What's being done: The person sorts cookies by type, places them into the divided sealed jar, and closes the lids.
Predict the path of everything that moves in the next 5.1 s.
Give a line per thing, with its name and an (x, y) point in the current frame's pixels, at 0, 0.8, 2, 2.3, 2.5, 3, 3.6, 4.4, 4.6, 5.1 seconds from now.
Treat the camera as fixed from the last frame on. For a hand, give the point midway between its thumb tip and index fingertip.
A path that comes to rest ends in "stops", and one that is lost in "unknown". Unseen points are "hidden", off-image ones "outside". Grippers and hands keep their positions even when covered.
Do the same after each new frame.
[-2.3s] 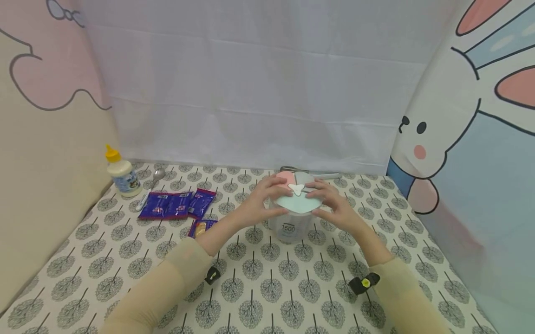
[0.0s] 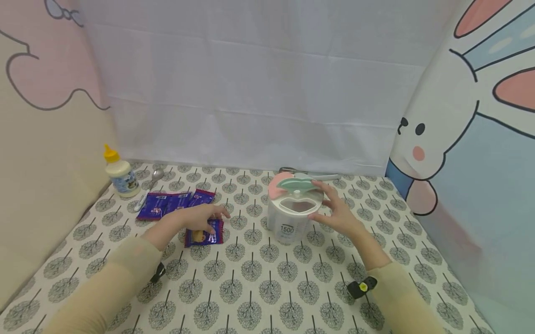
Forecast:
purple cookie packet with cookie picture: (204, 233) (238, 208) (300, 197) (297, 207) (297, 210) (294, 225) stops
left hand: (221, 225) (239, 200) (295, 195) (293, 209) (291, 214) (255, 201) (205, 194) (203, 198) (202, 193) (208, 182)

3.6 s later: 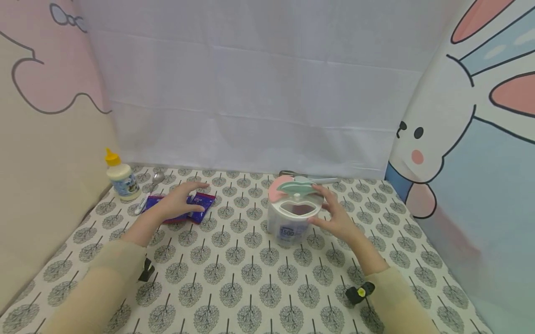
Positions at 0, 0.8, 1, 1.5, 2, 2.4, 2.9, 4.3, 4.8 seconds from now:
purple cookie packet: (200, 207) (200, 207) (200, 202) (205, 194) (225, 192) (251, 188) (292, 187) hidden hidden
left hand: (205, 197) (203, 200) (203, 196) (208, 185) (228, 181) (249, 184) (287, 182) (283, 216) (229, 201)

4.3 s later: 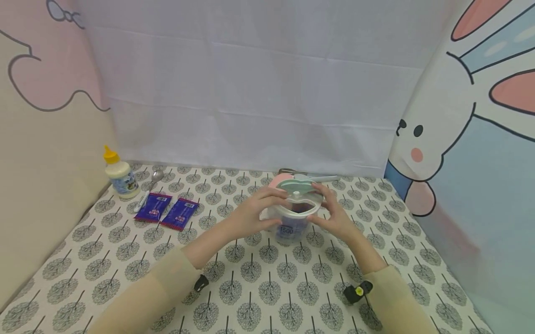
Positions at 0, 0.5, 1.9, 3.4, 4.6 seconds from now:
purple cookie packet: (180, 214) (180, 214) (182, 212) (268, 184) (297, 202)
left hand: (282, 214) (229, 199) (185, 205) (262, 182) (288, 209)

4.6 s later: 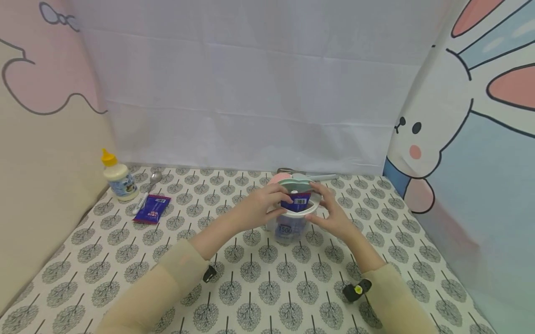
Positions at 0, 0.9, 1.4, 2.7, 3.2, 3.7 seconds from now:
purple cookie packet: (151, 209) (151, 209) (151, 209) (157, 210) (165, 208) (179, 184)
left hand: (287, 208) (253, 202) (187, 200) (162, 210) (170, 202) (184, 176)

